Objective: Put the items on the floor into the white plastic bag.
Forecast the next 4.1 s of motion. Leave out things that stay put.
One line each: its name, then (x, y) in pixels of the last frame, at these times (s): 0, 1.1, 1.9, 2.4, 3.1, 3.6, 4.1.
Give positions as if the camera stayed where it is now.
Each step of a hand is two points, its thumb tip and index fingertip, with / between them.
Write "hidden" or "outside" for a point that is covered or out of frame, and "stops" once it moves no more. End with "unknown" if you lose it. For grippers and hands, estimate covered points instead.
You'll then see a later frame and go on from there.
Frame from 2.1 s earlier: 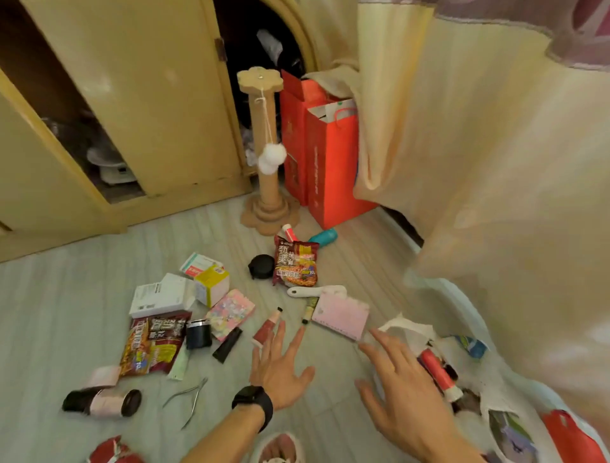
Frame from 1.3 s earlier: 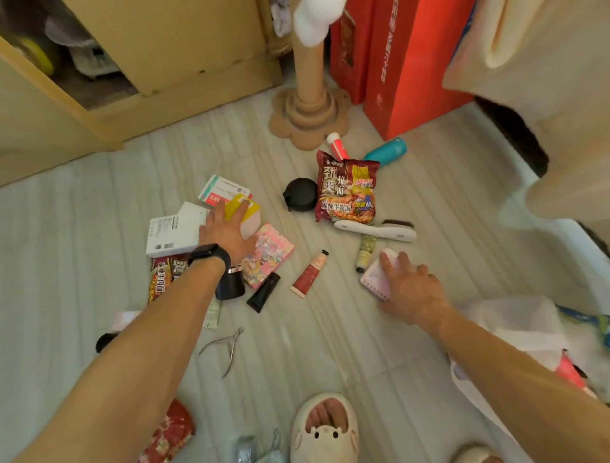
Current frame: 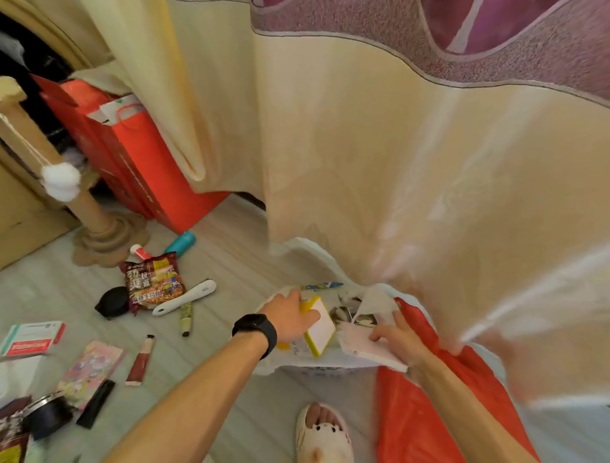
yellow and white box: (317, 326) (332, 324) (332, 324) (301, 323) (280, 287) (251, 192) hidden
pink spiral notebook: (367, 345) (337, 344) (284, 314) (254, 315) (228, 252) (204, 194) hidden
white plastic bag: (324, 334) (314, 331) (315, 335) (295, 331) (285, 342) (269, 288) outside
left hand: (315, 311)/(301, 301) (277, 282)/(279, 292) (266, 287)/(265, 296) (224, 256)/(225, 272) (261, 253)/(274, 259) (191, 168)/(197, 182) unknown
right hand: (370, 338)/(377, 308) (342, 333)/(345, 320) (368, 322)/(375, 327) (346, 249)/(336, 266) (295, 254)/(283, 261) (292, 155)/(274, 167) unknown

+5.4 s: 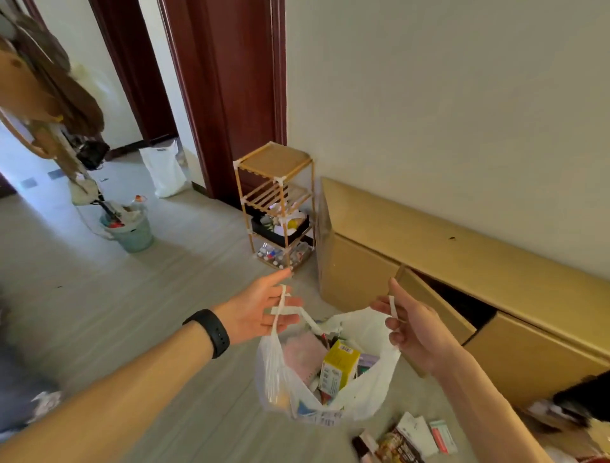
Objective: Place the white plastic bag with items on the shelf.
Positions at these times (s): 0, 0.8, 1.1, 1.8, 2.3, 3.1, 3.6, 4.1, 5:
yellow and white box: (339, 368) (259, 190) (249, 145) (258, 114) (264, 125) (264, 125) hidden hidden hidden
pink spiral notebook: (303, 354) (239, 184) (234, 139) (244, 105) (252, 113) hidden hidden hidden hidden
white plastic bag: (326, 372) (247, 179) (235, 132) (242, 102) (251, 112) (250, 120) (251, 131) (250, 118) (257, 133)
left hand: (292, 271)/(295, 294) (229, 135)/(233, 155) (224, 88)/(230, 109) (245, 78)/(246, 87) (246, 108)/(245, 100) (256, 115)/(251, 123) (258, 127)/(261, 130) (257, 117)/(260, 122) (253, 130)/(252, 133)
right hand: (388, 280)/(374, 300) (274, 139)/(270, 151) (270, 94)/(267, 105) (276, 83)/(275, 91) (269, 113)/(288, 111) (276, 120)/(270, 119) (259, 128)/(263, 131) (268, 112)/(264, 117) (281, 135)/(279, 139)

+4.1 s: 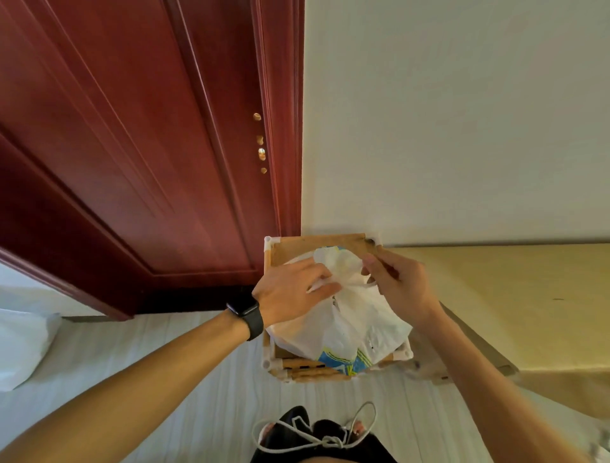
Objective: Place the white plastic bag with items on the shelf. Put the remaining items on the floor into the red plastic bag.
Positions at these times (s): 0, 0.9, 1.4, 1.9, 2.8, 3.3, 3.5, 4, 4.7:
left hand: (335, 280)/(328, 274) (322, 304)/(315, 307) (346, 296)/(329, 270) (328, 282)/(329, 265) (361, 255)/(358, 237) outside outside unknown
right hand: (367, 256)/(365, 275) (368, 262)/(372, 276) (358, 267)/(355, 252) (373, 294)/(372, 265) (405, 287)/(410, 262) outside unknown

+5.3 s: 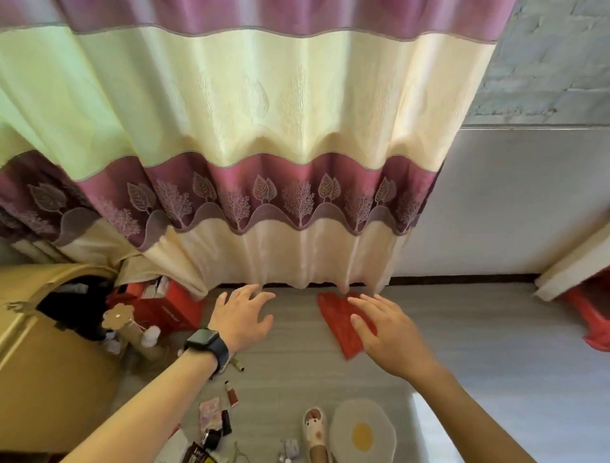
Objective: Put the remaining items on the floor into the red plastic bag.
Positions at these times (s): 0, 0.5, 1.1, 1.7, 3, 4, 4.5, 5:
red plastic bag: (341, 323) (341, 323) (341, 323) (341, 323) (330, 376) (340, 401) (345, 394) (317, 353)
left hand: (272, 313)/(274, 290) (268, 275)/(265, 268) (266, 287)/(261, 285) (296, 344)/(290, 337) (293, 346)/(283, 334) (320, 395)/(317, 367) (323, 390)/(320, 370) (264, 364)/(262, 347)
right hand: (354, 314)/(349, 295) (336, 262)/(332, 258) (315, 270)/(313, 273) (333, 319)/(335, 302) (323, 349)/(332, 351) (348, 382)/(344, 379) (358, 383)/(342, 364) (339, 359)/(334, 330)

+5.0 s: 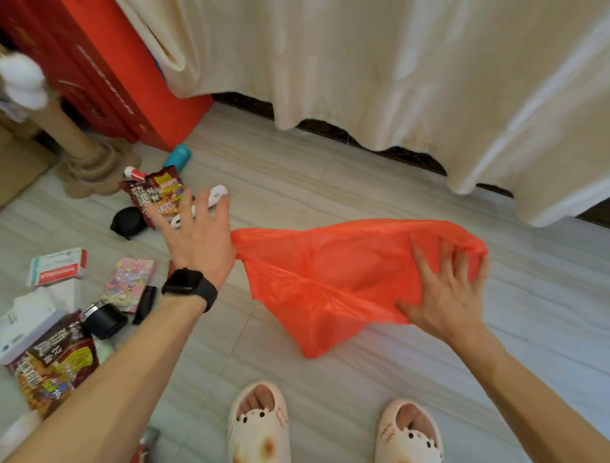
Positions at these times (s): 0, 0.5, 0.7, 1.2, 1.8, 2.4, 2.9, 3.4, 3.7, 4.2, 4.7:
red plastic bag: (353, 272) (385, 300) (363, 302) (350, 323) (356, 293) (335, 289) (335, 289) (335, 289) (335, 289) (335, 289) (345, 290)
red snack packet: outside outside outside outside outside outside outside outside (125, 441) (320, 283) (323, 290)
small light blue cartoon pouch: outside outside outside outside outside outside outside (158, 423) (150, 378) (360, 275) (365, 306)
left hand: (216, 235)/(224, 196) (351, 346)/(377, 327) (353, 305)/(357, 285) (327, 323)/(330, 316) (296, 293)/(306, 272) outside outside outside/(87, 455) (136, 433)/(98, 402) (321, 288)/(289, 249) (287, 311)/(293, 282)
right hand: (400, 310)/(419, 241) (374, 342)/(372, 303) (370, 369)/(366, 303) (376, 337)/(370, 327) (382, 301)/(391, 259) (153, 416)/(105, 384) outside outside (148, 393)/(129, 370) (340, 267)/(349, 267) (366, 314)/(372, 270)

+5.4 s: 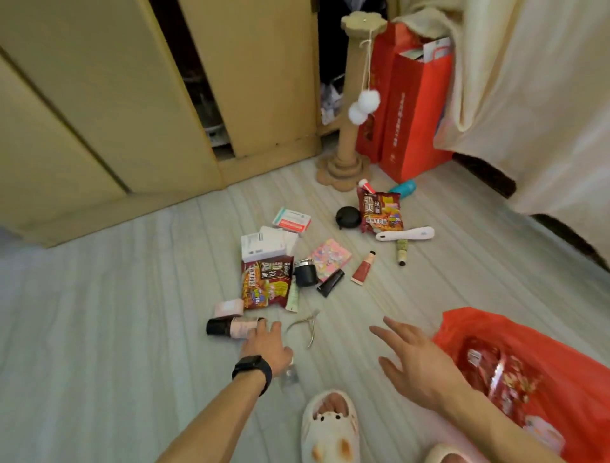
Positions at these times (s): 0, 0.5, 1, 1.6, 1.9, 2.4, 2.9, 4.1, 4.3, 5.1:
small clear bottle with white cap: (289, 372) (286, 361) (290, 364) (403, 339) (510, 381) (506, 403) stops
metal cuticle nippers: (306, 326) (306, 326) (330, 349) (461, 381) (539, 396) hidden hidden hidden hidden hidden
pink and black bottle: (235, 327) (235, 327) (235, 327) (235, 327) (235, 327) (235, 327) (235, 327) (292, 353) (324, 350) (503, 399)
black cosmetic tube: (330, 283) (330, 283) (330, 283) (330, 283) (330, 283) (330, 283) (330, 283) (360, 370) (392, 386) (550, 404)
left hand: (289, 346)/(280, 322) (299, 361)/(280, 341) (294, 368)/(294, 348) (413, 351)/(413, 329) (507, 383)/(519, 360) (445, 369)/(471, 333) (268, 358)/(262, 322) (294, 358)/(298, 328) (327, 358)/(331, 326) (459, 375)/(497, 368)
right hand: (380, 361)/(371, 326) (326, 353)/(305, 324) (347, 366)/(342, 360) (456, 400)/(456, 395) (539, 417)/(545, 411) (537, 412)/(547, 373) (354, 363)/(350, 334) (375, 389)/(358, 358) (399, 388)/(388, 370) (527, 438)/(550, 399)

